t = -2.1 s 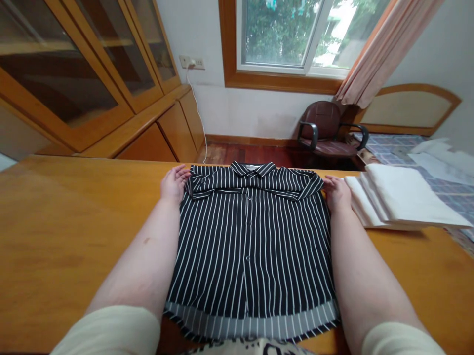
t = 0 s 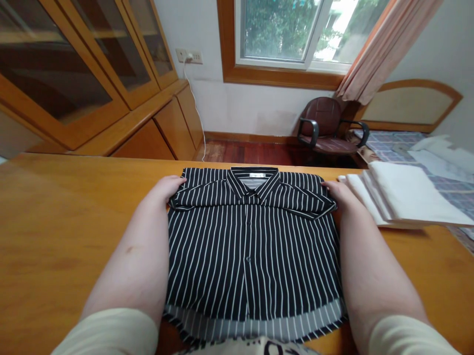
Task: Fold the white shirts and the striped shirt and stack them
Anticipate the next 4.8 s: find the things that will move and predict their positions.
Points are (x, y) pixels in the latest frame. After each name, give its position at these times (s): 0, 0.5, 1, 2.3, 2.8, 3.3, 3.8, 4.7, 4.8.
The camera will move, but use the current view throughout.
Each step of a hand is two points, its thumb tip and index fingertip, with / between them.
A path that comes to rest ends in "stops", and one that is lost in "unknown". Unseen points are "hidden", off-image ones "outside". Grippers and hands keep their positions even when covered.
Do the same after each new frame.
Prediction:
left hand: (188, 178)/(187, 180) (191, 182)/(189, 183) (187, 182)/(190, 165) (208, 182)/(205, 172) (212, 180)/(209, 169) (221, 178)/(219, 178) (232, 194)/(228, 191) (176, 202)/(171, 198) (176, 203)/(169, 199)
right hand: (320, 181)/(320, 185) (320, 184)/(321, 186) (322, 185)/(322, 187) (302, 185)/(301, 176) (293, 184)/(297, 173) (288, 181)/(288, 176) (272, 192)/(273, 190) (327, 206)/(329, 211) (327, 207)/(331, 215)

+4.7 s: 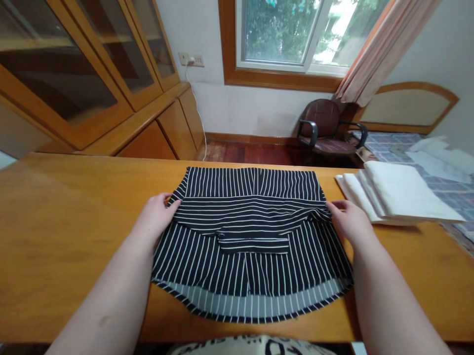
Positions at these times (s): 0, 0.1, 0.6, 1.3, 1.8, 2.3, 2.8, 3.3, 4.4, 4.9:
left hand: (181, 199)/(176, 196) (181, 200)/(174, 196) (175, 201)/(174, 196) (197, 206)/(195, 192) (207, 217)/(206, 199) (208, 217)/(207, 199) (195, 178)/(188, 170) (199, 173)/(191, 164) (187, 182)/(186, 177) (198, 210)/(198, 205)
right hand: (324, 204)/(326, 209) (325, 205)/(329, 213) (325, 210)/(330, 214) (307, 215)/(306, 199) (299, 236)/(295, 210) (301, 220)/(295, 209) (313, 182)/(318, 177) (306, 172)/(309, 174) unknown

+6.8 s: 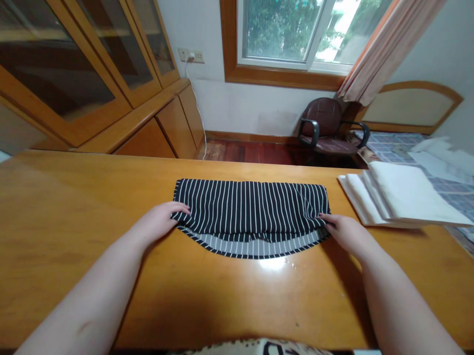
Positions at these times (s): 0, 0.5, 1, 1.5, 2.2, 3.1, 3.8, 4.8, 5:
black shirt with white stripes: (252, 216) (249, 221) (251, 230) (253, 229) (254, 222) (255, 224) stops
left hand: (176, 221)/(190, 214) (174, 229)/(181, 228) (176, 249)/(182, 238) unknown
right hand: (328, 225)/(319, 217) (331, 231)/(322, 228) (335, 247)/(329, 238) (324, 195)/(328, 205) (325, 194)/(326, 193) (255, 217)/(260, 196) (299, 220)/(307, 203) (305, 199)/(316, 189) (282, 206)/(289, 192)

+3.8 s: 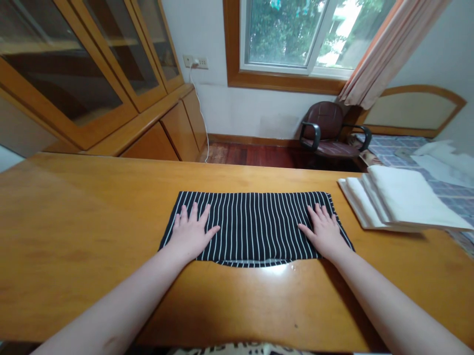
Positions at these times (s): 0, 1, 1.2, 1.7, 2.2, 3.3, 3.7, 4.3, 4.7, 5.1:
black shirt with white stripes: (256, 227) (254, 227) (254, 227) (255, 227) (254, 227) (260, 226) (288, 224) stops
left hand: (220, 223)/(209, 203) (206, 204)/(194, 191) (236, 214)/(227, 196) (225, 233)/(220, 211) (189, 226)/(176, 212) (201, 208)/(200, 206) (270, 218)/(270, 216) (246, 210)/(248, 200) (235, 204)/(235, 193) (245, 215)/(242, 196)
right hand: (299, 222)/(306, 205) (305, 201)/(316, 191) (282, 208)/(289, 194) (284, 219)/(291, 203) (306, 215)/(317, 203) (250, 231)/(253, 210) (288, 214)/(278, 202) (280, 211)/(290, 202) (280, 211)/(280, 213) (286, 209)/(285, 213)

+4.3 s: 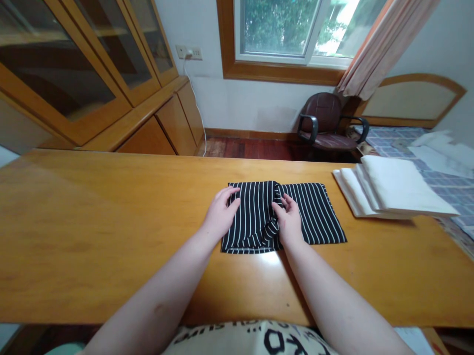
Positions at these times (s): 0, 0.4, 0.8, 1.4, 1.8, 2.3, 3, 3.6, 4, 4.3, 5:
black shirt with white stripes: (281, 216) (280, 216) (283, 217) (284, 216) (283, 215) (267, 222) (256, 232) (255, 230) (254, 218) stops
left hand: (241, 201)/(243, 192) (231, 196)/(231, 186) (240, 206)/(238, 188) (255, 227)/(259, 204) (261, 232)/(260, 207) (249, 218)/(246, 220) (236, 211)/(234, 201) (239, 203)/(237, 206) (232, 195)/(230, 199) (227, 194)/(225, 202) (226, 196)/(227, 193)
right hand: (274, 201)/(284, 193) (274, 202)/(275, 204) (281, 200)/(279, 204) (287, 201)/(286, 208) (288, 196)/(293, 187) (257, 218)/(250, 207) (264, 210)/(266, 215) (278, 199)/(281, 211) (270, 202)/(274, 204) (274, 196)/(275, 200) (281, 196)/(278, 196)

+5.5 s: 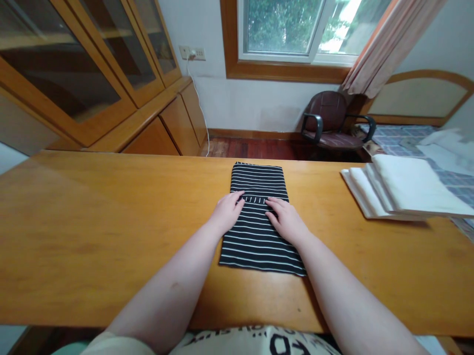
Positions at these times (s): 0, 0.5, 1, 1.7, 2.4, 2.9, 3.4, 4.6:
black shirt with white stripes: (261, 217) (261, 217) (260, 218) (261, 219) (245, 211) (248, 197) (255, 201) (247, 207)
left hand: (243, 200)/(246, 193) (238, 199)/(239, 200) (220, 204)/(225, 193) (242, 237)/(255, 225) (219, 199)/(230, 200) (220, 196)/(221, 191) (231, 203)/(228, 190) (224, 202)/(222, 205)
right hand: (267, 212)/(264, 203) (269, 213)/(261, 206) (264, 214)/(263, 199) (264, 214)/(263, 199) (276, 257)/(256, 209) (268, 213)/(262, 207) (273, 203)/(269, 198) (271, 204)/(272, 210)

